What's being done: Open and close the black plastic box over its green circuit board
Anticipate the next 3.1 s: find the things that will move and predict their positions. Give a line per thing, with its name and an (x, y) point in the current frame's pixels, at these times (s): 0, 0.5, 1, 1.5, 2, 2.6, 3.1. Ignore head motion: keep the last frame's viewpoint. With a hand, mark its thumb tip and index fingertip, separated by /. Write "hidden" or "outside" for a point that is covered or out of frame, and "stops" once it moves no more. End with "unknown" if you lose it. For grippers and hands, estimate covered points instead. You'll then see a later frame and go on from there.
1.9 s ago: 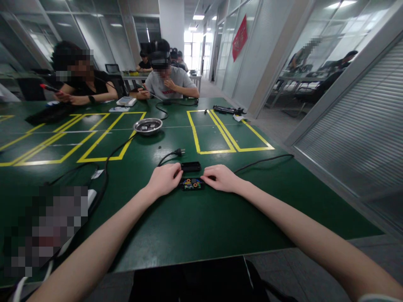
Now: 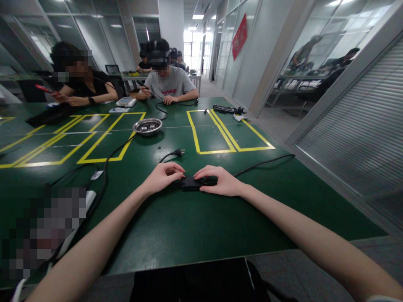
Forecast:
black plastic box lid: (191, 181) (193, 182) (196, 179) stops
black plastic box base: (191, 188) (192, 188) (196, 184) (194, 184) (194, 182) stops
left hand: (185, 176)/(184, 175) (191, 180)/(188, 181) (198, 182)/(190, 182) (198, 192)/(184, 182) (200, 189)/(185, 180) (194, 183)/(192, 174) (191, 178)/(195, 171)
right hand: (200, 190)/(194, 182) (199, 191)/(196, 186) (197, 191)/(190, 178) (198, 188)/(192, 172) (200, 185)/(201, 180) (199, 182)/(198, 175) (200, 179)/(187, 169)

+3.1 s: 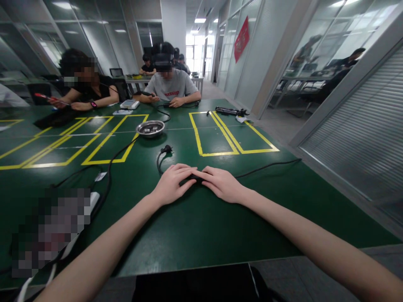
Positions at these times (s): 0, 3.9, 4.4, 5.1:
black plastic box lid: (196, 178) hidden (190, 183) (196, 168)
black plastic box base: (197, 181) (252, 151) (198, 192) (200, 198)
green circuit board with black power cord: hidden (258, 151) (202, 185) (203, 179)
left hand: (194, 179)/(198, 172) (191, 182)/(199, 178) (199, 193)/(202, 179) (197, 204)/(197, 178)
right hand: (203, 181)/(190, 171) (247, 153)/(253, 151) (201, 190)/(196, 180) (208, 184)/(208, 176)

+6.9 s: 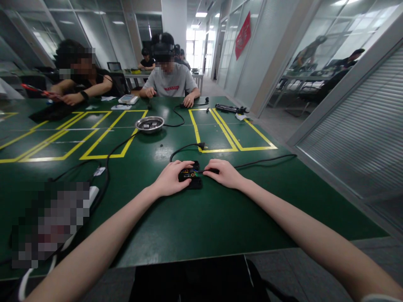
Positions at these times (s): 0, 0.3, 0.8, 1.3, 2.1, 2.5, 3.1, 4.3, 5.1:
black plastic box lid: (195, 165) (195, 165) (195, 165) (195, 165) (195, 165) (195, 165) (195, 165) (190, 173) (193, 175)
left hand: (189, 179)/(194, 166) (181, 165)/(181, 166) (178, 163)/(175, 166) (179, 164)/(171, 173) (182, 170)/(172, 182) (184, 170)/(174, 181) (182, 165)/(180, 168) (189, 185)/(187, 171) (190, 181)/(187, 174)
right hand: (203, 173)/(205, 175) (202, 171)/(204, 173) (202, 168)/(204, 170) (206, 169)/(207, 171) (204, 177)/(204, 179) (202, 172)/(207, 180) (201, 174)/(205, 179) (201, 177)/(195, 174) (198, 184)/(192, 174)

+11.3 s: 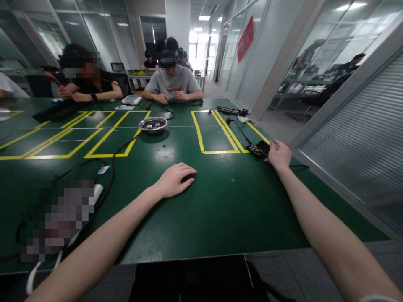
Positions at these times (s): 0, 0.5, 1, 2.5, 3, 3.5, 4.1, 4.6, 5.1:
black plastic box lid: (263, 146) (263, 145) (262, 146) (197, 176) (192, 170) (192, 167) stops
black plastic box base: (254, 152) (252, 149) (251, 149) (197, 190) stops
green circuit board with black power cord: (258, 151) (261, 147) (263, 149) (204, 182) (201, 178) (198, 177) (197, 175) (196, 173) (196, 187)
left hand: (194, 179)/(199, 175) (194, 180)/(198, 177) (194, 179)/(197, 177) (199, 200)/(190, 185) (192, 183)/(188, 172) (186, 177)/(186, 167) (186, 176)/(187, 164) (181, 164)/(172, 173) (183, 175)/(169, 182)
right hand: (269, 143)/(270, 142) (255, 146)/(263, 144) (253, 150)/(262, 148) (201, 189)/(196, 181) (205, 183)/(200, 177) (204, 197)/(197, 175) (200, 184)/(198, 170) (213, 169)/(215, 176) (212, 177)/(221, 186)

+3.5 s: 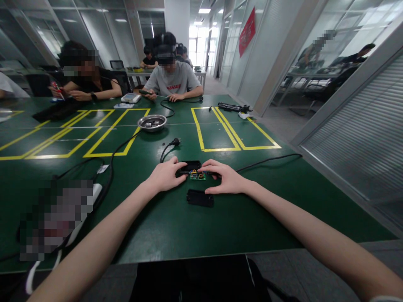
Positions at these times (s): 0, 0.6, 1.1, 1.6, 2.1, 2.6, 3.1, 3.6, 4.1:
green circuit board with black power cord: (198, 175) (196, 173) (195, 171) (195, 186) stops
left hand: (186, 175)/(187, 166) (186, 174)/(187, 162) (180, 162)/(172, 172) (183, 173)/(169, 180) (184, 172)/(175, 183) (186, 175)/(178, 187) (186, 176)/(179, 186) (184, 170)/(182, 171) (185, 174)/(184, 170)
right hand: (204, 195)/(197, 174) (200, 182)/(198, 168) (214, 167)/(216, 174) (212, 175)/(221, 184) (209, 179)/(219, 186) (208, 181)/(208, 187) (206, 177)/(207, 182) (205, 173)/(200, 169) (202, 175)/(196, 168)

